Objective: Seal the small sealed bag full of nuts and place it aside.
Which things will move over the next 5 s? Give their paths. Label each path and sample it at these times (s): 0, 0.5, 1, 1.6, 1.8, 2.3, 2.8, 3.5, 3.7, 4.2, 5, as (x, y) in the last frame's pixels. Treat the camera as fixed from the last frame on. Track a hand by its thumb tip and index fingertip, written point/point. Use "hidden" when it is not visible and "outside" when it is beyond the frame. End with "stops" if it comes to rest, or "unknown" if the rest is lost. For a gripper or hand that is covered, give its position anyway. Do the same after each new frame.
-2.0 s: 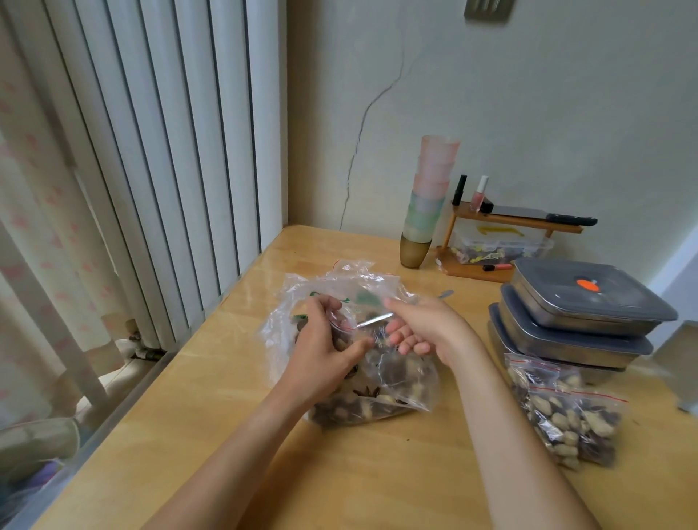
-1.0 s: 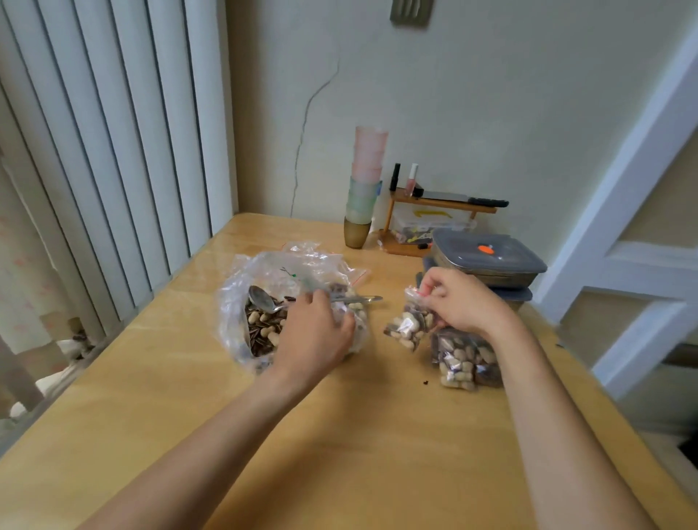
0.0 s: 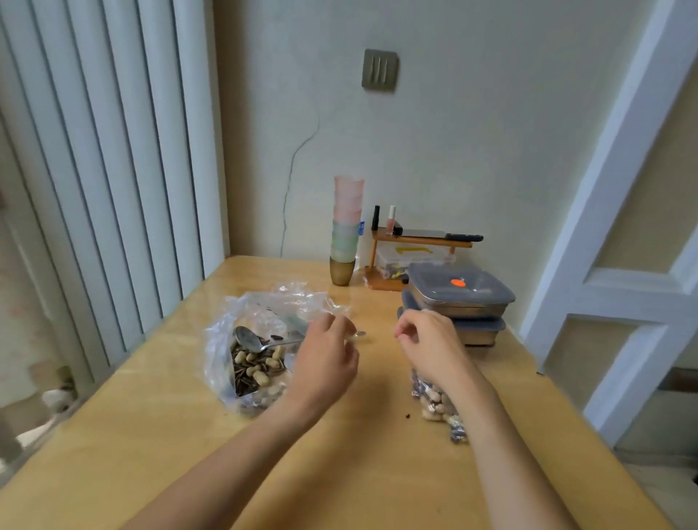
small clear zip bag: hidden hidden (258, 307) (271, 305) (280, 327) (277, 330) (272, 335) (273, 333) (272, 334) (273, 334) (272, 341)
large plastic bag of nuts: (273, 352) (271, 361) (278, 371) (275, 355) stops
left hand: (350, 341)/(354, 329) (218, 308)/(226, 317) (250, 306)/(250, 306) (261, 309)/(271, 296) (273, 325)/(269, 298) (288, 337)/(272, 318) (272, 332)/(274, 338) (287, 339)/(276, 318) (285, 342)/(283, 320) (289, 335)/(280, 318) (284, 338)/(265, 329)
right hand: (406, 334)/(395, 338) (292, 316)/(286, 319) (298, 328)/(293, 337) (282, 289)/(280, 282) (285, 320)/(290, 316) (285, 324)/(288, 314) (280, 323)/(283, 321) (273, 332)/(273, 327) (267, 330)/(267, 327) (273, 332)/(270, 332) (313, 301)/(308, 305)

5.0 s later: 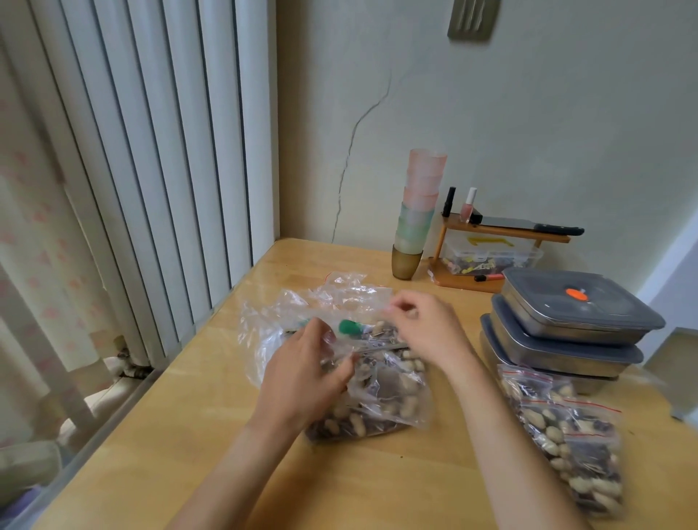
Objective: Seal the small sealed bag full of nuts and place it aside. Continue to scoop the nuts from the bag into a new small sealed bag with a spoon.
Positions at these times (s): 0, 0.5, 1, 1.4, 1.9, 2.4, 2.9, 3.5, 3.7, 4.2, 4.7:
long metal spoon: (376, 350) (369, 335) (392, 301) (451, 269) (413, 302) (425, 301) (419, 299) (396, 304) (391, 304) (411, 323) (429, 307)
small clear zip bag: (340, 355) (338, 360) (336, 354) (346, 339) (349, 356) (344, 362) (342, 363) (336, 373) (335, 372) (341, 362) (336, 362)
large plastic bag of nuts: (344, 374) (344, 374) (344, 374) (359, 346) (350, 351) (352, 356) (346, 361) stops
left hand: (355, 353)/(332, 339) (357, 361)/(335, 345) (349, 355)/(330, 343) (359, 337)/(340, 318) (362, 360)/(344, 338) (356, 365)/(332, 357) (352, 366)/(329, 352) (337, 384)/(325, 365) (334, 381)/(327, 362) (358, 373)/(337, 351) (350, 372)/(329, 339)
right hand: (389, 307)/(383, 312) (417, 315)/(428, 307) (401, 281)/(391, 302) (452, 251)/(448, 267) (404, 280)/(404, 297) (416, 278)/(421, 295) (415, 269)/(418, 295) (390, 279)/(397, 310) (386, 282)/(389, 311) (422, 299)/(411, 320) (444, 279)/(431, 300)

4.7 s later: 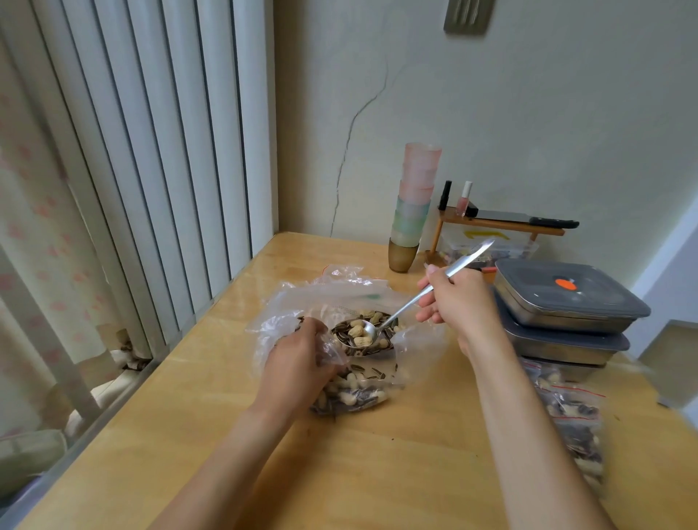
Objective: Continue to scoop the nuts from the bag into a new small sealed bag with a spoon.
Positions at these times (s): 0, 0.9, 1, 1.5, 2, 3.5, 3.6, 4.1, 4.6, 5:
long metal spoon: (420, 295) (384, 272) (390, 270) (387, 267) (352, 286) (395, 291) (394, 297) (397, 305) (409, 308) (440, 289)
small clear zip bag: (330, 350) (336, 348) (335, 348) (335, 345) (332, 342) (324, 329) (325, 329) (317, 335) (313, 331) (323, 337)
left hand: (344, 359)/(324, 328) (359, 352)/(332, 321) (360, 352)/(333, 321) (362, 349)/(332, 319) (359, 344)/(326, 316) (349, 322)/(321, 303) (349, 323)/(320, 303) (339, 324)/(313, 310) (332, 319)/(316, 318) (344, 332)/(319, 307)
right hand: (435, 268)/(422, 289) (376, 249)/(376, 267) (387, 244)/(384, 267) (384, 243)/(383, 265) (334, 282)/(344, 295) (383, 266)/(390, 290) (383, 272)/(390, 296) (398, 288)/(392, 312) (417, 285)/(407, 311) (453, 263)/(440, 287)

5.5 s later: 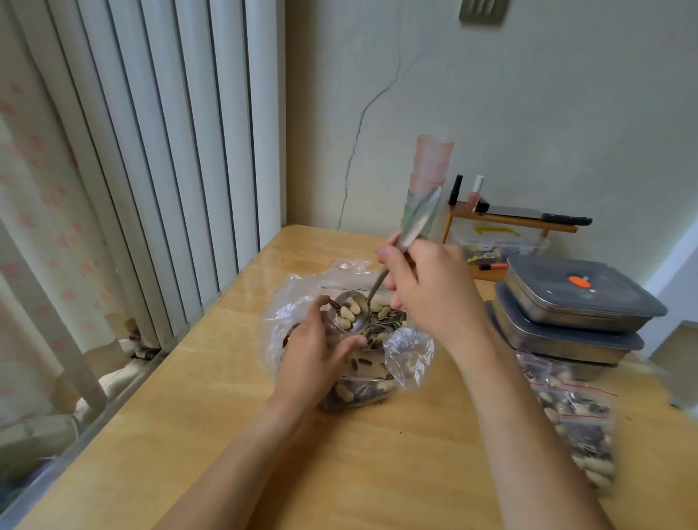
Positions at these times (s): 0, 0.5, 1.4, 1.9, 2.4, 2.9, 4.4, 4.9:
long metal spoon: (389, 262) (378, 259) (402, 280) (371, 293) (413, 290) (410, 265) (416, 300) (395, 316)
small clear zip bag: (336, 333) (332, 330) (323, 320) (314, 320) (315, 322) (334, 328) (332, 324) (340, 333)
left hand: (369, 333)/(330, 297) (360, 329)/(326, 293) (350, 318)/(329, 301) (333, 312)/(316, 328) (333, 312)/(314, 332) (356, 329)/(321, 291) (357, 320)/(335, 296) (363, 329)/(350, 327)
right hand: (386, 243)/(383, 261) (378, 241)/(376, 250) (395, 257)/(398, 279) (374, 272)/(374, 299) (428, 264)/(415, 286) (419, 235)/(408, 258) (428, 281)/(419, 296) (383, 317)/(375, 339)

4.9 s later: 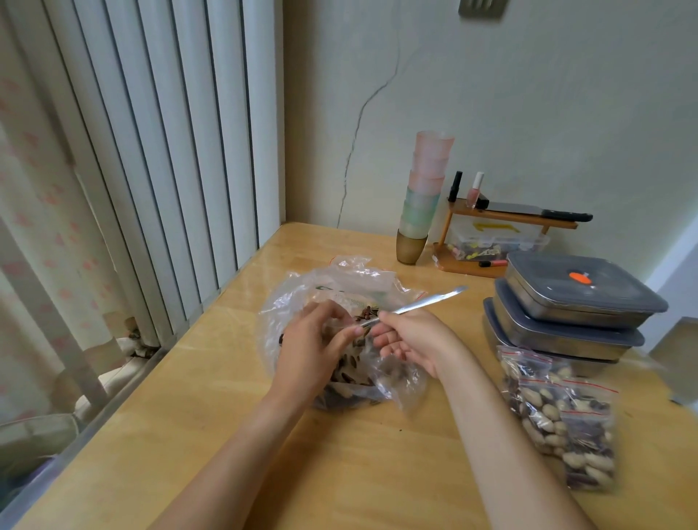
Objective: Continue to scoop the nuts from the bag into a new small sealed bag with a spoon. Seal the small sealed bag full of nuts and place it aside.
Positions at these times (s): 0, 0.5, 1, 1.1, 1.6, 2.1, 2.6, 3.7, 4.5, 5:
long metal spoon: (395, 313) (445, 351) stops
small clear zip bag: (339, 330) (353, 334) (355, 336) (361, 338) (357, 337) (357, 348) (349, 339) (557, 422) (602, 390) (582, 387)
left hand: (362, 327)/(349, 325) (333, 322)/(348, 319) (342, 308)/(343, 314) (348, 315)/(343, 305) (348, 307)/(346, 302) (351, 322)/(348, 324) (354, 315)/(339, 314) (552, 449)/(531, 421) (646, 478)/(565, 370) (623, 443)/(560, 368)
right hand: (382, 315)/(374, 337) (371, 315)/(358, 312) (365, 322)/(364, 320) (370, 319)/(367, 315) (361, 318)/(367, 313) (359, 326)/(357, 321) (359, 314)/(354, 310) (613, 412)/(581, 419) (646, 376)/(634, 376) (641, 366)/(631, 367)

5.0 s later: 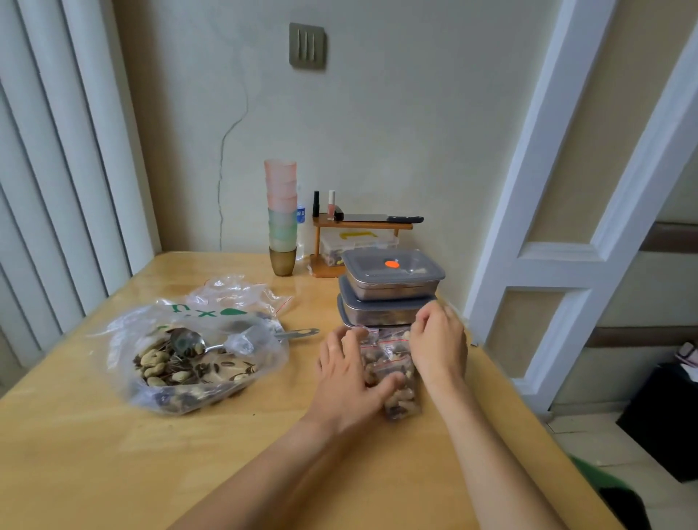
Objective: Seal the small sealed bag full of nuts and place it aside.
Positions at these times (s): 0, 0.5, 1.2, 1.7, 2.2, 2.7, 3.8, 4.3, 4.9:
small clear zip bag: hidden hidden (238, 295) (233, 296) (209, 308) (190, 314) (176, 336) (166, 337) (169, 342)
left hand: (400, 374)/(370, 333) (191, 307)/(193, 294) (176, 328)/(186, 320) (181, 336)/(192, 327) (190, 335)/(194, 313) (174, 317)/(178, 307) (196, 346)/(188, 336) (199, 349)/(186, 343) (193, 354)/(184, 344)
right hand: (426, 320)/(421, 322) (266, 302)/(257, 304) (250, 296)/(251, 291) (246, 296)/(241, 300) (207, 296)/(207, 300) (189, 315)/(194, 293) (160, 340)/(161, 337) (169, 345)/(166, 341) (179, 352)/(166, 352)

